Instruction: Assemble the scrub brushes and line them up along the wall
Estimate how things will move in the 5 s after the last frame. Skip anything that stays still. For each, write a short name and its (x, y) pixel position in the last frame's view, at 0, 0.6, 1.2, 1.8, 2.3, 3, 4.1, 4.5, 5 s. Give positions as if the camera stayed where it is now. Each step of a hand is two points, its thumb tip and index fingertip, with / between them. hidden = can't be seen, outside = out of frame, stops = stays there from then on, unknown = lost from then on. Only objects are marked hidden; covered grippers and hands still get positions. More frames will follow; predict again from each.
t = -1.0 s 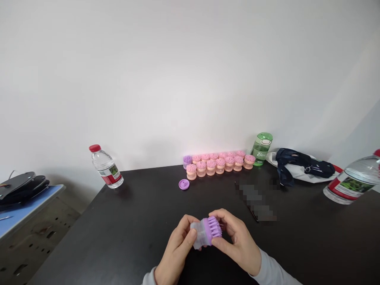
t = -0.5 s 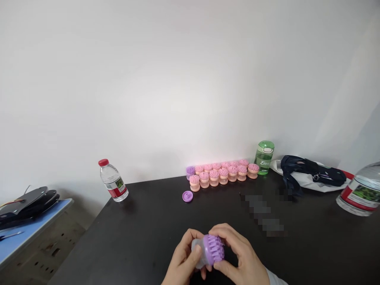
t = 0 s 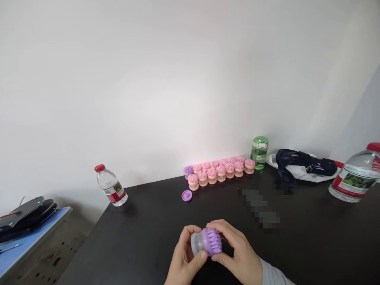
purple scrub brush with clear body: (206, 242) (205, 239) (204, 244) (205, 249) (166, 220) (176, 226) (185, 236) (186, 240) (188, 238)
round purple cap: (187, 196) (187, 196) (187, 196) (187, 196) (184, 195) (196, 216) (195, 236) (195, 243) (197, 238)
left hand: (205, 250)/(202, 234) (202, 247)/(200, 234) (204, 253)/(198, 238) (209, 265)/(199, 244) (172, 224)/(161, 210) (180, 231)/(173, 219) (191, 241)/(185, 229) (192, 241)/(189, 233) (196, 247)/(187, 229)
right hand: (213, 254)/(205, 229) (212, 253)/(204, 228) (208, 257)/(203, 229) (207, 267)/(203, 222) (180, 205)/(178, 194) (195, 218)/(201, 212) (202, 244)/(191, 228) (193, 265)/(197, 231) (194, 264)/(201, 234)

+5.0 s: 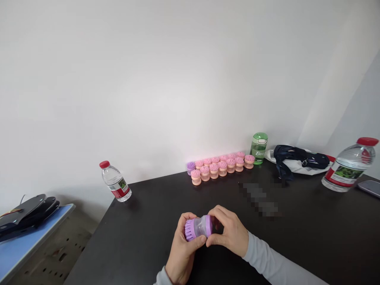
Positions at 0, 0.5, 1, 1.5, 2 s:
right hand: (206, 249)/(209, 224) (206, 241)/(202, 224) (205, 259)/(204, 222) (205, 240)/(201, 218) (212, 244)/(206, 220)

